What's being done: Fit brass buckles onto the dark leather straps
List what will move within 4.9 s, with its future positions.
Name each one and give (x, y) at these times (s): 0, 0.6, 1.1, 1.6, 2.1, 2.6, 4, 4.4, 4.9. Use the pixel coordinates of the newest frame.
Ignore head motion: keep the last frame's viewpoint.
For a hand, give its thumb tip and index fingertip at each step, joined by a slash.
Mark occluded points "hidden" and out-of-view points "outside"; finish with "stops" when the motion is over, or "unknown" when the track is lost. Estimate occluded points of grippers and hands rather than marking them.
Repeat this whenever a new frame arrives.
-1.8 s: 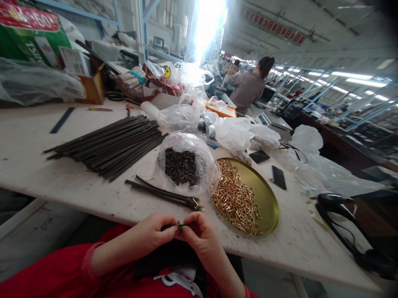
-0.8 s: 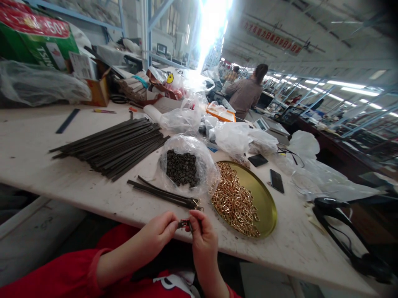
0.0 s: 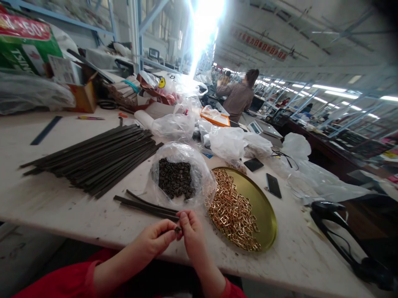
dark leather strap with brass buckle: (177, 230) (166, 211) (163, 218) (164, 208) (169, 210) (167, 216) (159, 268) (161, 278) (172, 235)
small dark keeper loop: hidden hidden hidden (181, 189) (174, 207) (168, 216) (162, 267) (164, 278) hidden
left hand: (180, 233)/(178, 238) (172, 214)/(165, 222) (170, 217)/(163, 224) (168, 208)/(164, 217) (170, 211)/(168, 220) (165, 218)/(172, 204) (161, 272)/(167, 253) (162, 284)/(161, 287) (172, 235)/(169, 239)
right hand: (186, 210)/(181, 215) (183, 191)/(182, 191) (186, 191)/(184, 192) (182, 191)/(181, 193) (174, 209)/(177, 208) (182, 213)/(172, 216) (168, 261)/(169, 267) (172, 270)/(168, 276) (184, 234)/(181, 232)

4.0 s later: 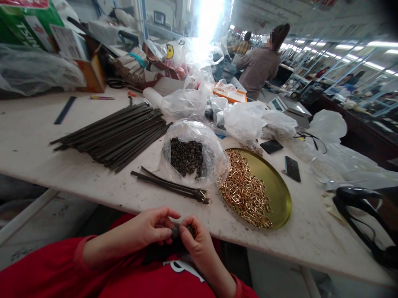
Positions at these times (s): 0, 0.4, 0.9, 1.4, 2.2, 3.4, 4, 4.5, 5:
dark leather strap with brass buckle: (173, 232) (175, 240) (184, 206) (167, 185) (173, 187) hidden hidden hidden hidden
dark leather strap: hidden hidden hidden hidden (161, 178) (162, 209) (160, 214) (167, 206) (172, 204)
small dark keeper loop: (175, 232) (178, 240) hidden hidden hidden hidden hidden hidden hidden
left hand: (175, 235)/(180, 221) (177, 245)/(175, 247) (184, 207)/(181, 210) (153, 142)/(151, 142) (160, 182)/(168, 180) (166, 212)/(177, 207) (170, 209)/(179, 208) (165, 211)/(177, 205) (170, 205)/(168, 217)
right hand: (181, 228)/(182, 232) (185, 235)/(181, 240) (196, 206)/(192, 205) (187, 198)/(188, 188) (194, 170)/(192, 169) (203, 188)/(200, 188) (199, 192)/(200, 193) (198, 194)/(200, 198) (202, 196)/(200, 198)

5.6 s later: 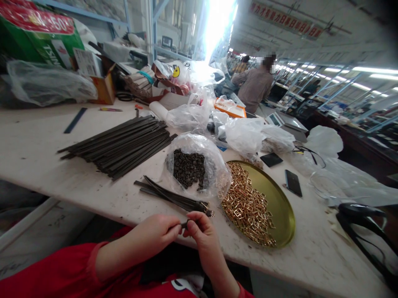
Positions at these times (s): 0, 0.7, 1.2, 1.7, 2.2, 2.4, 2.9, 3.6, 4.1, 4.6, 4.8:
dark leather strap: (181, 226) (182, 225) (191, 222) (192, 210) (192, 217) (187, 212) (185, 211) (183, 217) (180, 223) (178, 223) (177, 224)
brass buckle: hidden hidden hidden hidden hidden hidden (198, 213) (195, 213) (186, 226) stops
left hand: (180, 226)/(177, 240) (181, 226)/(177, 240) (186, 228)/(191, 211) (190, 213)/(186, 220) (191, 219)/(189, 226) (194, 215)/(190, 221) (195, 216)/(187, 221) (184, 220)/(180, 230) (184, 227)/(183, 232) (179, 225)/(176, 231) (181, 226)/(178, 232)
right hand: (189, 222)/(188, 219) (186, 226)/(190, 227) (187, 227)/(190, 223) (236, 194)/(235, 193) (242, 197)/(235, 195) (238, 196)/(234, 194) (193, 219)/(196, 212) (196, 216)/(195, 210) (190, 221)/(189, 220) (188, 228)/(189, 221) (185, 227)/(185, 222)

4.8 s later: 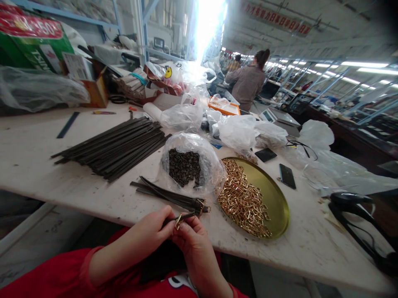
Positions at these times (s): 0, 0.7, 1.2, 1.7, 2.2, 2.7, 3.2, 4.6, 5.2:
dark leather strap: (172, 220) (169, 227) (179, 224) (180, 221) (181, 224) (181, 226) (178, 222) (174, 238) (173, 240)
brass buckle: (178, 222) (173, 229) (175, 226) (176, 227) (177, 228) (177, 229) (176, 225) (177, 238) (176, 240)
left hand: (177, 223)/(174, 229) (174, 232)/(174, 236) (178, 230)/(173, 237) (178, 225)/(172, 234) (178, 226)/(174, 237) (177, 232)/(174, 240) (179, 224)/(170, 232) (178, 237)/(173, 248) (176, 244)/(170, 252)
right hand: (179, 223)/(180, 218) (176, 226)/(177, 222) (175, 228)/(176, 224) (178, 227)/(178, 222) (178, 228)/(179, 223) (180, 228)/(181, 229) (181, 227)/(179, 226) (185, 240)/(180, 239) (174, 255)/(175, 254)

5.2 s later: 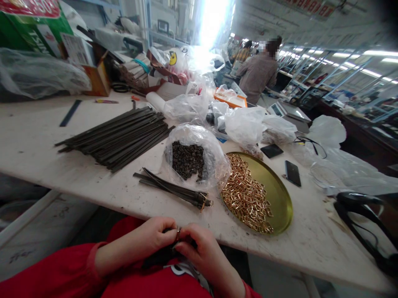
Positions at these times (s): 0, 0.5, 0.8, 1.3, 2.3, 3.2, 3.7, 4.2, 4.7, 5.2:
dark leather strap: (175, 231) (177, 235) (178, 232) (178, 232) (179, 192) (178, 194) (182, 197) (183, 195) (183, 195) (181, 201)
small dark keeper loop: hidden hidden hidden hidden (192, 177) (182, 195) (186, 198) (188, 197) (184, 196) (182, 203)
left hand: (178, 235)/(172, 243) (181, 238)/(176, 245) (182, 236)/(177, 245) (177, 229)/(177, 239) (181, 191)/(181, 196) (178, 192)/(180, 197) (182, 196)/(181, 201) (182, 195)/(183, 202) (181, 199)/(182, 205) (180, 204)/(187, 200)
right hand: (177, 246)/(177, 245) (183, 235)/(186, 237) (185, 233)/(186, 230) (186, 235)/(180, 225) (190, 180)/(188, 183) (187, 195)/(185, 199) (185, 198)/(188, 197) (189, 197)/(191, 196) (186, 199)/(183, 195) (183, 202)/(185, 200)

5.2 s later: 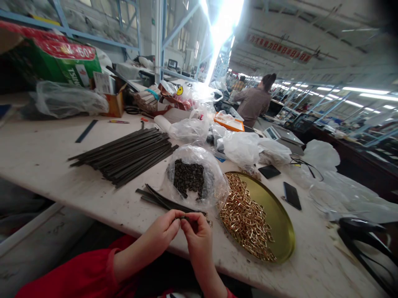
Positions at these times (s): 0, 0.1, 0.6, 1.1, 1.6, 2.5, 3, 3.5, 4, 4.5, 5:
dark leather strap: (182, 219) (179, 216) (178, 225) (177, 224) (176, 237) (174, 253) (175, 262) (182, 247) (176, 237) (175, 242) (182, 209)
brass buckle: hidden (181, 215) (183, 223) (189, 221) (195, 232) (193, 253) (194, 257) (194, 248) (187, 237) (187, 242) hidden
small dark keeper loop: (183, 221) (183, 222) (180, 230) (182, 225) (179, 237) (177, 253) (179, 260) (187, 246) (179, 238) (178, 243) hidden
left hand: (181, 221)/(187, 218) (181, 221)/(186, 211) (179, 229)/(184, 207) (182, 228)/(176, 229) (184, 241)/(182, 240) (176, 259)/(179, 257) (181, 258)/(175, 266) (183, 244)/(179, 260) (180, 242)/(176, 253) (182, 248)/(176, 261) (180, 210)/(178, 214)
right hand: (184, 220)/(185, 218) (183, 220)/(182, 217) (185, 225)/(176, 220) (188, 220)/(185, 214) (190, 225)/(187, 232) (183, 251)/(184, 255) (184, 256)/(184, 260) (188, 247)/(184, 233) (196, 236)/(186, 234) (186, 247)/(186, 238) (194, 220)/(192, 213)

